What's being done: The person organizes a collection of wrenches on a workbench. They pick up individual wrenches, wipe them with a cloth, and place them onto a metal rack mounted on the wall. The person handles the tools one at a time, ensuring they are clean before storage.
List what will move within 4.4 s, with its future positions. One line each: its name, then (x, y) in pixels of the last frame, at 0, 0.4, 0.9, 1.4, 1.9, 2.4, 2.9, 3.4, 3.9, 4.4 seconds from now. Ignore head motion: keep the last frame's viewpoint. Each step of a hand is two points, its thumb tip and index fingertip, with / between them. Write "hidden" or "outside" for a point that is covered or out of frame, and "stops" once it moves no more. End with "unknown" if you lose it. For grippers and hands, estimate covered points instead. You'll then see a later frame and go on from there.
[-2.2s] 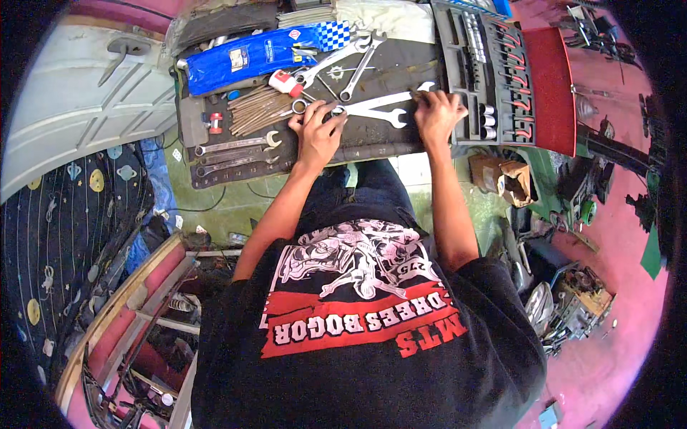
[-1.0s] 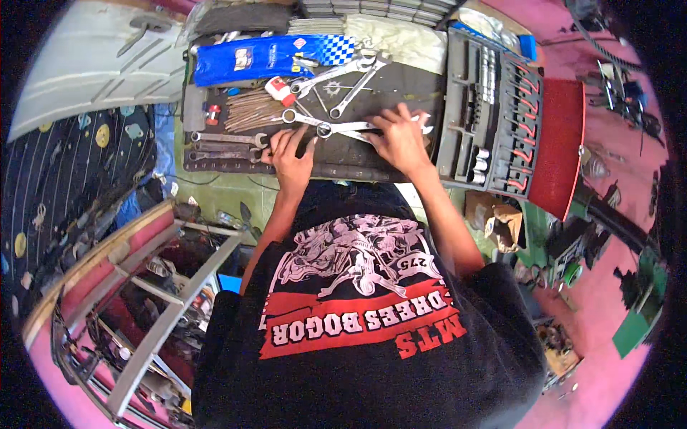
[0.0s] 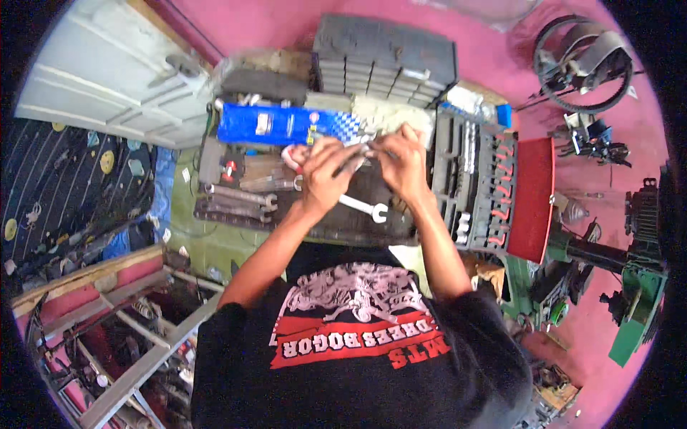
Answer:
large silver combination wrench: (365, 159) (395, 107) outside outside outside outside outside outside hidden hidden
left hand: (358, 162)/(358, 147) (382, 96)/(396, 77) outside unknown
right hand: (372, 152)/(372, 148) (405, 92)/(411, 79) outside unknown

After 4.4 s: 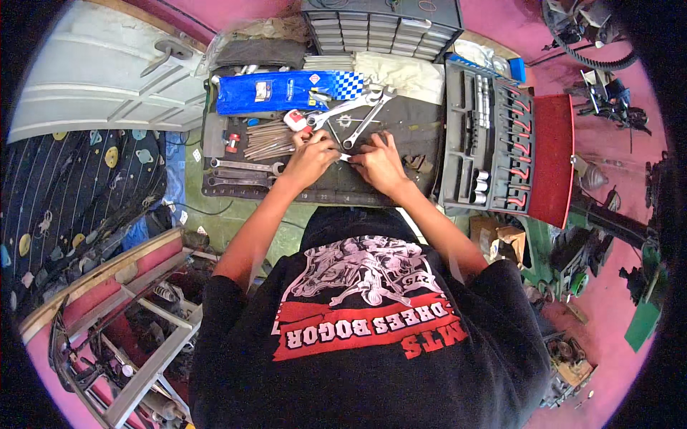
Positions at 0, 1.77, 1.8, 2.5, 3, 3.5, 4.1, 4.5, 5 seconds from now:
large silver combination wrench: (346, 158) (412, 154) stops
small dark brown cloth scrap: (419, 164) (430, 161) (429, 164) (417, 160) (381, 156) (377, 155) (372, 156) (366, 156) (365, 157)
left hand: (332, 160)/(337, 157) (386, 163)/(389, 157) (384, 163)/(386, 157) (362, 168)/(362, 164) (361, 168)/(362, 165) (361, 168)/(362, 165) (361, 168)/(360, 163) stops
right hand: (359, 166)/(355, 162) (427, 166)/(426, 156) (427, 167)/(428, 157) (425, 174)/(423, 159) (391, 165)/(380, 154) (391, 162)/(384, 152) (386, 164)/(378, 152) (378, 166)/(372, 154) (377, 167)/(373, 154)

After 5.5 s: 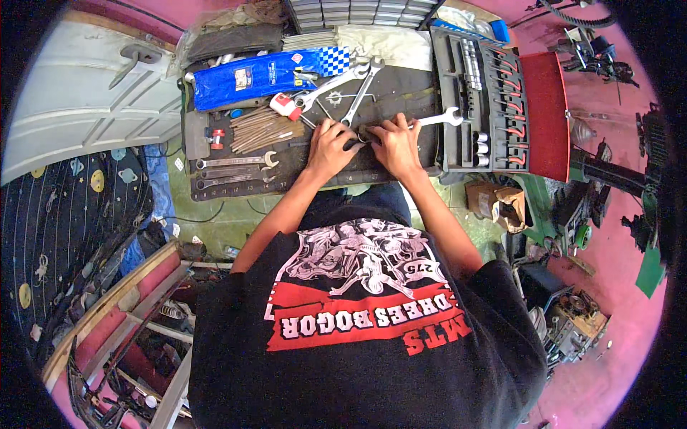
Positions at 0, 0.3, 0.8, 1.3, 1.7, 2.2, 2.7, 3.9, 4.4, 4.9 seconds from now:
small dark brown cloth scrap: (365, 132) (364, 132) (365, 134) (366, 135) (367, 133) (366, 133) (367, 134) (367, 135) (381, 127) (368, 134)

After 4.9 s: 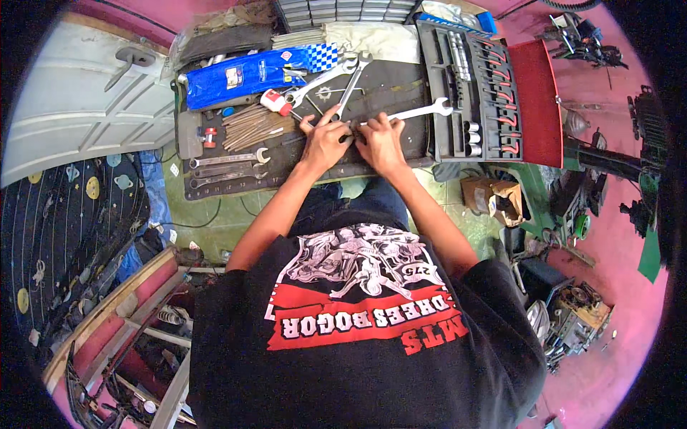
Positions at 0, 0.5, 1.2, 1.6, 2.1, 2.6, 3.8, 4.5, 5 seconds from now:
small dark brown cloth scrap: (359, 129) (368, 126) (357, 129) (363, 126) (372, 119) (400, 111) (429, 104) (451, 103) (434, 104)
right hand: (361, 141)/(361, 131) (369, 134)/(367, 124) (358, 137)/(359, 129) (366, 133)/(367, 124) (375, 132)/(375, 120) (399, 120)/(402, 109) (424, 110)/(429, 104) (448, 109)/(452, 101) (435, 112)/(434, 100)

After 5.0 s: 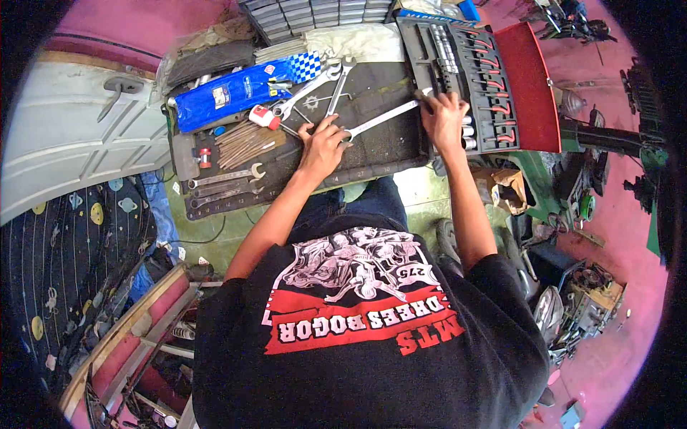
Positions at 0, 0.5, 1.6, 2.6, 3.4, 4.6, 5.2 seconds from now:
large silver combination wrench: (388, 115) (386, 117) (399, 119) stops
small dark brown cloth scrap: (424, 101) (407, 94) (412, 117) (356, 133) (360, 134) (379, 129) (387, 125)
left hand: (347, 145)/(348, 136) (359, 135)/(361, 126) (366, 133)/(368, 129) (350, 144)/(349, 142) (355, 144)/(351, 144) (358, 147)/(358, 135) (358, 146)/(356, 136)
right hand: (425, 109)/(424, 97) (413, 103)/(402, 98) (424, 125)/(415, 114) (368, 139)/(358, 131) (375, 133)/(362, 129) (394, 136)/(382, 130) (400, 134)/(389, 125)

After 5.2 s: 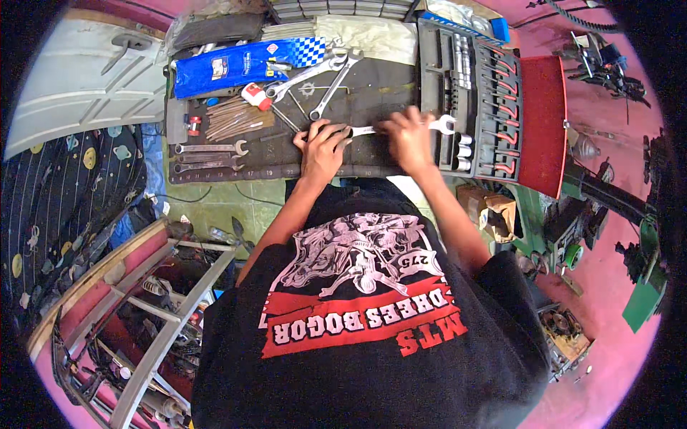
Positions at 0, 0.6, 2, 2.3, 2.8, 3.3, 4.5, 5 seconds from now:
small dark brown cloth scrap: (382, 127) (416, 126) (352, 132) (390, 127) (408, 125) (433, 121) (426, 122) (372, 113)
right hand: (394, 138)/(384, 126) (425, 138)/(413, 123) (368, 145)/(357, 133) (404, 140)/(394, 126) (420, 138)/(408, 122) (446, 133)/(437, 116) (435, 132)/(424, 119) (364, 143)/(353, 133)

